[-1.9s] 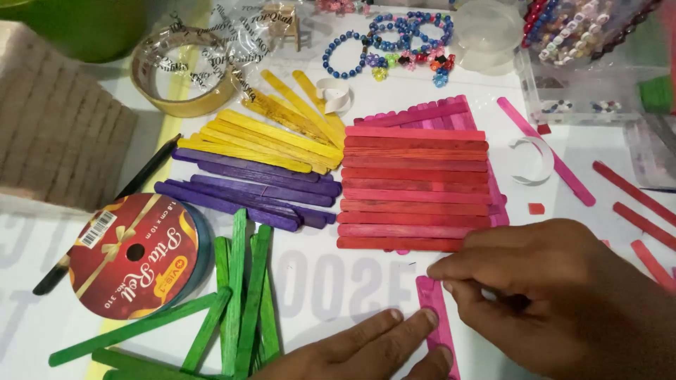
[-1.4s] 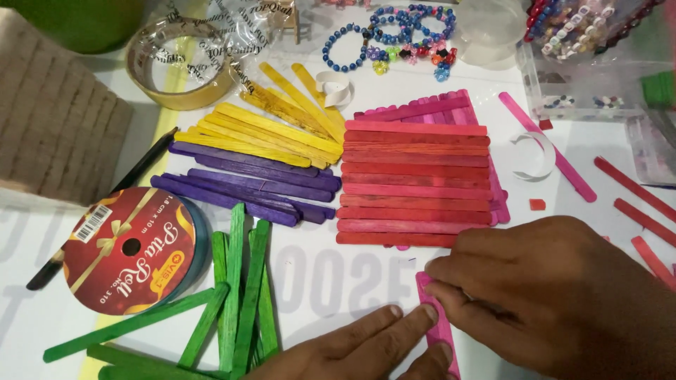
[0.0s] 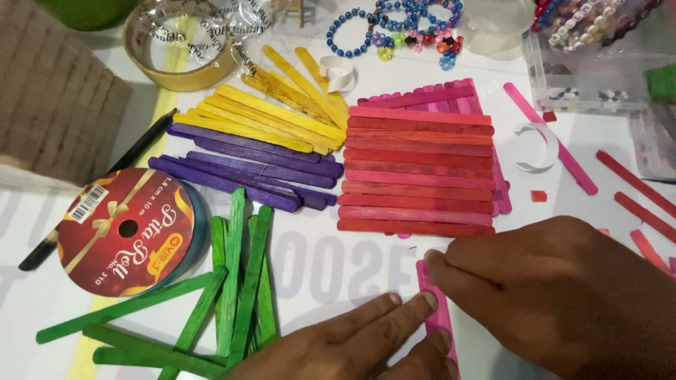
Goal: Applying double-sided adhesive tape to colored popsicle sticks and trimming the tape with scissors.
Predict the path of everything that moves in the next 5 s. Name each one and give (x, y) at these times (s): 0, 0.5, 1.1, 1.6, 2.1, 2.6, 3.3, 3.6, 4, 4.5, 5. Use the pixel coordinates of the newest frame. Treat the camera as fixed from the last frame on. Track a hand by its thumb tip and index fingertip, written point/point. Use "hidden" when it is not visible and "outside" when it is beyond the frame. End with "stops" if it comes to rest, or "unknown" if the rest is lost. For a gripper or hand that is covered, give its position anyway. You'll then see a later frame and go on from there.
left hand: (404, 369)/(440, 342) (409, 369)/(437, 343) (413, 369)/(438, 342) (413, 376)/(440, 347) (406, 370)/(439, 341) (407, 369)/(441, 343) (406, 376)/(439, 346) (404, 365)/(442, 340) (416, 372)/(445, 347) (419, 377)/(449, 354) (412, 375)/(440, 347)
right hand: (461, 292)/(450, 287) (445, 275)/(440, 272) (461, 262)/(472, 291) (461, 291)/(435, 273) (463, 282)/(457, 287) (459, 276)/(482, 298) (469, 286)/(459, 286) (448, 287)/(437, 282) (445, 277)/(442, 290) (453, 278)/(435, 280) (473, 270)/(468, 263)

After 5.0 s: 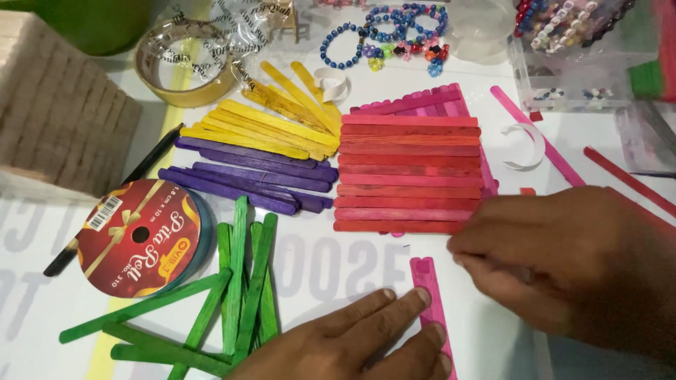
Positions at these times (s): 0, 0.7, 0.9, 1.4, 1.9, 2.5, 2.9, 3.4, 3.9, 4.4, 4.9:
pair of magenta popsicle sticks: (434, 319) (433, 323) (437, 321) (443, 356) (431, 352) (435, 365) (440, 361) (461, 377) (552, 290) (545, 295) (561, 327)
left hand: (406, 364)/(432, 336) (419, 369)/(431, 339) (410, 365)/(437, 345) outside/(451, 377) outside/(410, 343) outside/(392, 293) (451, 377)/(400, 281) (463, 367)/(421, 337) (590, 312)/(589, 265) (572, 310)/(554, 294) (589, 332)/(576, 328)
right hand: (460, 261)/(455, 255) (456, 271)/(435, 253) (440, 274)/(423, 266) (452, 313)/(438, 266) (434, 367)/(414, 262) outside/(428, 287) outside/(421, 275) (454, 371)/(446, 292) (553, 290)/(589, 192) (585, 292)/(575, 227) (573, 278)/(566, 277)

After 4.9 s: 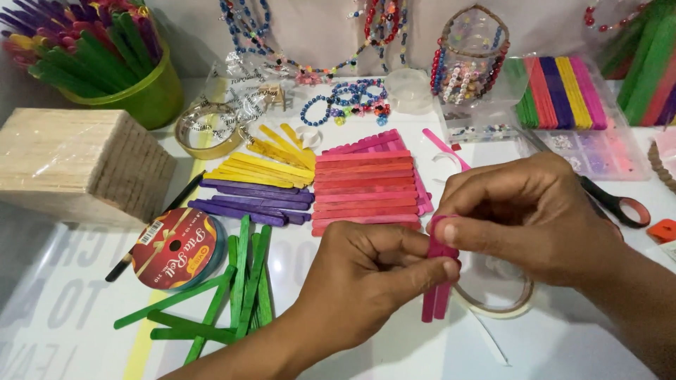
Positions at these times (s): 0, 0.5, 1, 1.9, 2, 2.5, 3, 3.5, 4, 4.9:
pair of magenta popsicle sticks: (439, 267) (428, 246) (421, 250) (416, 284) (415, 287) (413, 295) (410, 287) (365, 195) (378, 203) (380, 206)
left hand: (454, 267)/(453, 270) (437, 250)/(440, 242) (434, 250)/(434, 265) (432, 283)/(411, 305) (431, 287)/(409, 306) (432, 296)/(398, 322) (429, 288)/(413, 305) (369, 193)/(378, 188) (386, 208)/(388, 197) (397, 230)/(403, 184)
right hand: (439, 234)/(438, 235) (439, 227)/(443, 223) (429, 225)/(436, 225) (435, 241)/(447, 249) (435, 248)/(447, 256) (439, 261)/(443, 267) (429, 242)/(430, 246) (406, 247)/(397, 238) (399, 257)/(410, 266) (459, 194)/(450, 194)

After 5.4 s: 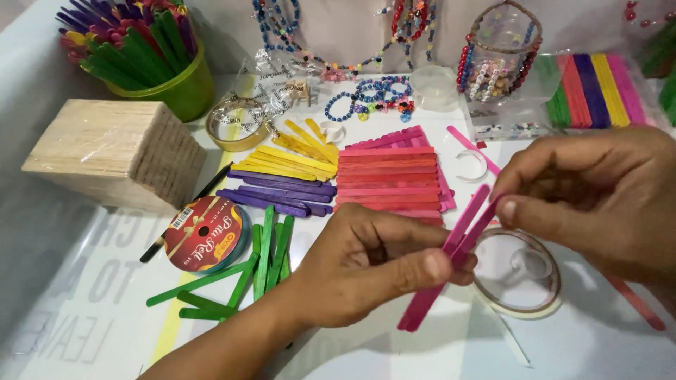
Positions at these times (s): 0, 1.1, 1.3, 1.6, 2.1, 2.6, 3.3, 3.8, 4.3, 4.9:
pair of magenta popsicle sticks: (448, 260) (445, 280) (459, 256) (462, 246) (454, 255) (436, 254) (440, 267) (435, 279) (403, 320) (386, 325)
left hand: (445, 264)/(469, 255) (456, 260)/(438, 288) (464, 280)/(464, 278) (465, 280)/(451, 295) (461, 275)/(450, 283) (452, 245)/(439, 261) (459, 260)/(428, 280) (451, 260)/(434, 274) (430, 297)/(421, 296) (448, 300)/(408, 270)
right hand: (491, 209)/(492, 204) (449, 245)/(455, 238) (466, 212)/(473, 213) (473, 203)/(480, 209) (467, 217)/(475, 218) (452, 234)/(456, 228) (451, 239)/(456, 230) (445, 232)/(447, 235) (515, 227)/(483, 196) (494, 284)/(489, 291)

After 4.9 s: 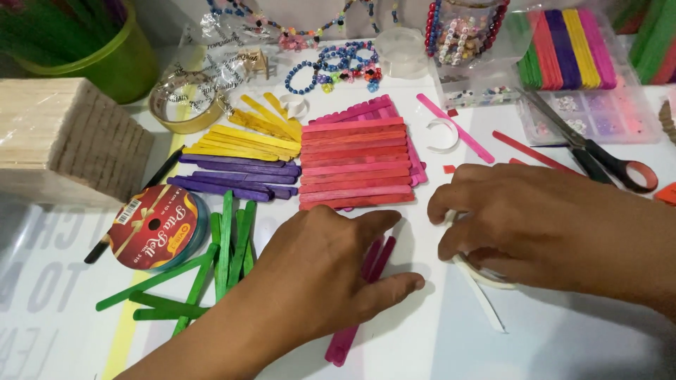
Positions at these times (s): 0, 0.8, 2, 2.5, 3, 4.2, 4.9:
white double-sided tape roll: (490, 245) (508, 251) (502, 235) (625, 119) outside (658, 141) (528, 236)
small red popsicle stick piece: (452, 112) (452, 112) (452, 112) (452, 112) hidden hidden (449, 208)
left hand: (421, 282)/(379, 254) (435, 273)/(432, 273) (396, 216)/(380, 223) (394, 172)/(388, 177) (451, 113)/(446, 124) (469, 92)/(470, 99) (446, 216)/(434, 210)
right hand: (468, 260)/(464, 268) (498, 223)/(486, 210) (459, 210)/(475, 219) (626, 41)/(605, 62) (623, 33)/(618, 49) (585, 74)/(590, 84) (518, 160)/(515, 193)

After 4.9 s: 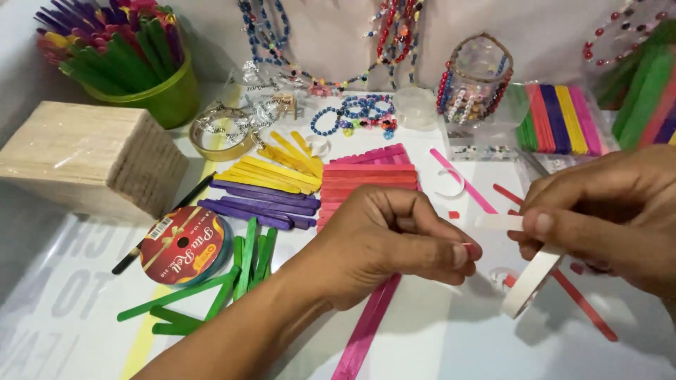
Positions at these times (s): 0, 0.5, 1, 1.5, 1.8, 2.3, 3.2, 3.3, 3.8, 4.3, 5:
white double-sided tape roll: (536, 277) (542, 274) (512, 301) (508, 285) (509, 279) (511, 278) (502, 265) (503, 264) (502, 262) (504, 266) (513, 260)
small red popsicle stick piece: (467, 248) (442, 227) (450, 234) (449, 215) (453, 220) (454, 217) (457, 211) hidden hidden hidden (481, 231)
left hand: (465, 255)/(453, 249) (432, 233)/(431, 219) (436, 237)/(453, 223) (433, 212)/(456, 204) (436, 216)/(459, 208) (451, 231)/(460, 215) (447, 209)/(450, 191) (447, 209)/(451, 189) (454, 212)/(454, 193) (463, 225)/(464, 202) (473, 243)/(477, 210)
right hand: (525, 213)/(521, 240) (533, 205)/(530, 230) (503, 247)/(506, 270) (506, 220)/(504, 249) (509, 213)/(504, 237) (516, 209)/(509, 233) (499, 202)/(490, 221) (493, 207)/(491, 227) (475, 221)/(494, 237) (480, 219)/(504, 242) (475, 223)/(509, 254)

